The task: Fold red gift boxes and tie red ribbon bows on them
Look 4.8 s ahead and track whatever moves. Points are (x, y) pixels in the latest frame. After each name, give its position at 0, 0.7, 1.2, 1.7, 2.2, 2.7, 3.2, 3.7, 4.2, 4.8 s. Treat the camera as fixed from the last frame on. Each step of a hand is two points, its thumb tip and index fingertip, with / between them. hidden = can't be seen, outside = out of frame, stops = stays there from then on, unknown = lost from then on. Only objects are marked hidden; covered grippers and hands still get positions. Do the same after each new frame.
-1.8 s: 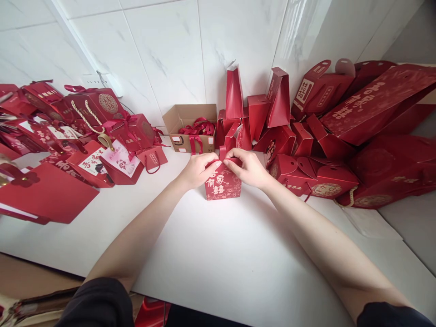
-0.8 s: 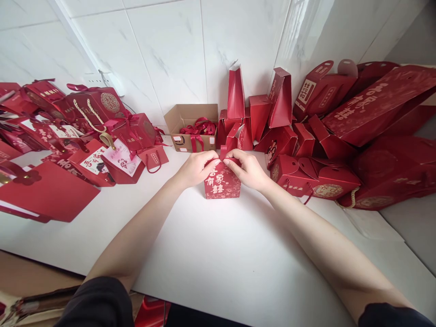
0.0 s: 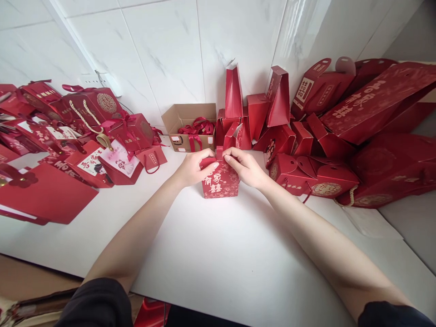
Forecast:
left hand: (218, 164)/(218, 161) (219, 160)/(214, 167) (222, 162)/(221, 162) (226, 166)/(224, 165) (226, 169)/(222, 167) (217, 162)/(218, 163) (214, 162)/(217, 153) (214, 173)/(223, 164) (221, 171)/(222, 169) (222, 170)/(224, 169)
right hand: (226, 156)/(224, 161) (222, 161)/(225, 159) (224, 156)/(227, 157) (222, 157)/(223, 161) (222, 157)/(225, 162) (227, 156)/(226, 155) (236, 149)/(229, 163) (227, 157)/(226, 161) (228, 160)/(219, 165) (224, 162)/(216, 163)

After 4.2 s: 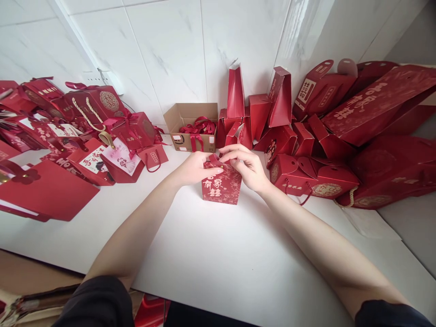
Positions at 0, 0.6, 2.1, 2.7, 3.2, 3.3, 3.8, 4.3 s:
left hand: (222, 170)/(223, 168) (224, 169)/(225, 168) (214, 161)/(214, 162) (216, 161)/(217, 162) (215, 164)/(216, 159) (215, 172)/(221, 162) (216, 164)/(214, 165) (218, 159)/(204, 169)
right hand: (230, 159)/(221, 164) (226, 161)/(218, 162) (224, 162)/(226, 165) (226, 161)/(227, 164) (226, 161)/(224, 157) (219, 167)/(221, 152) (221, 162)/(223, 164) (222, 161)/(222, 162)

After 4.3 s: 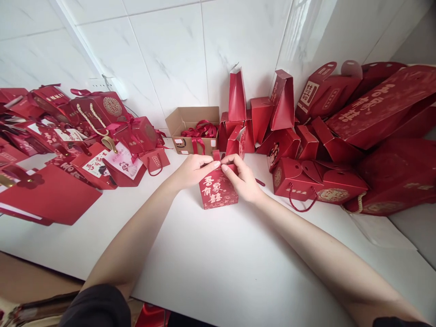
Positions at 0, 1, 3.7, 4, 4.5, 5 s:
right hand: (224, 166)/(223, 167) (227, 164)/(225, 171) stops

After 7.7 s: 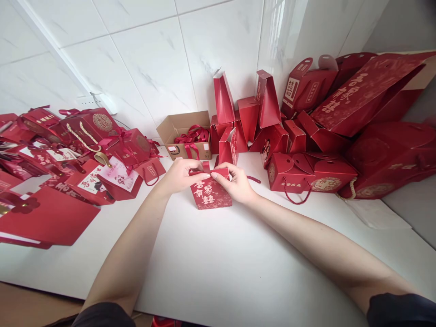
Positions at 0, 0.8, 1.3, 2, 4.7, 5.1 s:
red floral gift box with gold characters: (211, 190) (212, 190) (212, 191) (211, 190) hidden (75, 214)
right hand: (213, 174)/(214, 175) (212, 175)/(212, 176) (214, 174)/(213, 174) (212, 177)/(216, 180) (212, 202)/(207, 202) (212, 202)/(207, 201)

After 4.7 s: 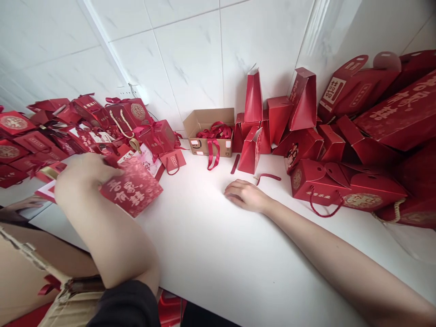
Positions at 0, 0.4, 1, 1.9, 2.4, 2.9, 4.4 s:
red floral gift box with gold characters: hidden (112, 189) (103, 192) stops
red floral gift box with gold characters: (251, 150) (251, 150) (251, 150) (241, 139) (241, 179) (249, 180) (254, 184)
right hand: (230, 197)/(224, 197) (230, 197)/(224, 196) (251, 177)/(248, 176) (260, 177)/(254, 174) (267, 153)/(258, 153) (259, 167)/(253, 169) (261, 172)/(264, 177)

